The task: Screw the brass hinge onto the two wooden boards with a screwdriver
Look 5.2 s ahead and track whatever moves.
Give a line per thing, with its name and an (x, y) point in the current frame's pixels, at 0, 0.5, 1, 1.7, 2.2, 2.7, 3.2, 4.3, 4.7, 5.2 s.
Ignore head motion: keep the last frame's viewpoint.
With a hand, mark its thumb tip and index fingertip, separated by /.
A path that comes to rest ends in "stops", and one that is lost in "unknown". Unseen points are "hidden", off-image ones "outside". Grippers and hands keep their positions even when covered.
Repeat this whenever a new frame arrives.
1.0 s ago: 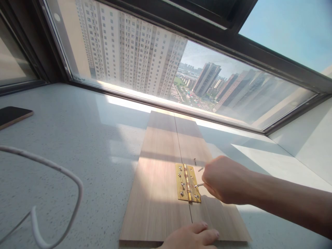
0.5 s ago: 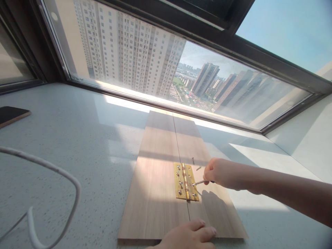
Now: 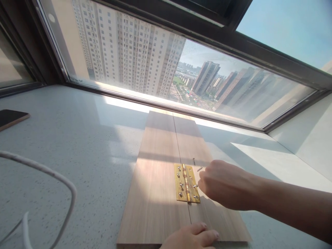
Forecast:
small screwdriver with black handle: (199, 185) (210, 175) (209, 172) (212, 183) (206, 182) (205, 185) (202, 184) (202, 184) stops
right hand: (215, 188)/(218, 197) (210, 173)/(208, 177) (207, 170)/(204, 174) (216, 183)/(225, 193) (211, 181)/(219, 191) (208, 187)/(220, 197) (210, 185)/(218, 195) (207, 185)/(222, 193) (208, 185)/(217, 196) (205, 184)/(214, 198)

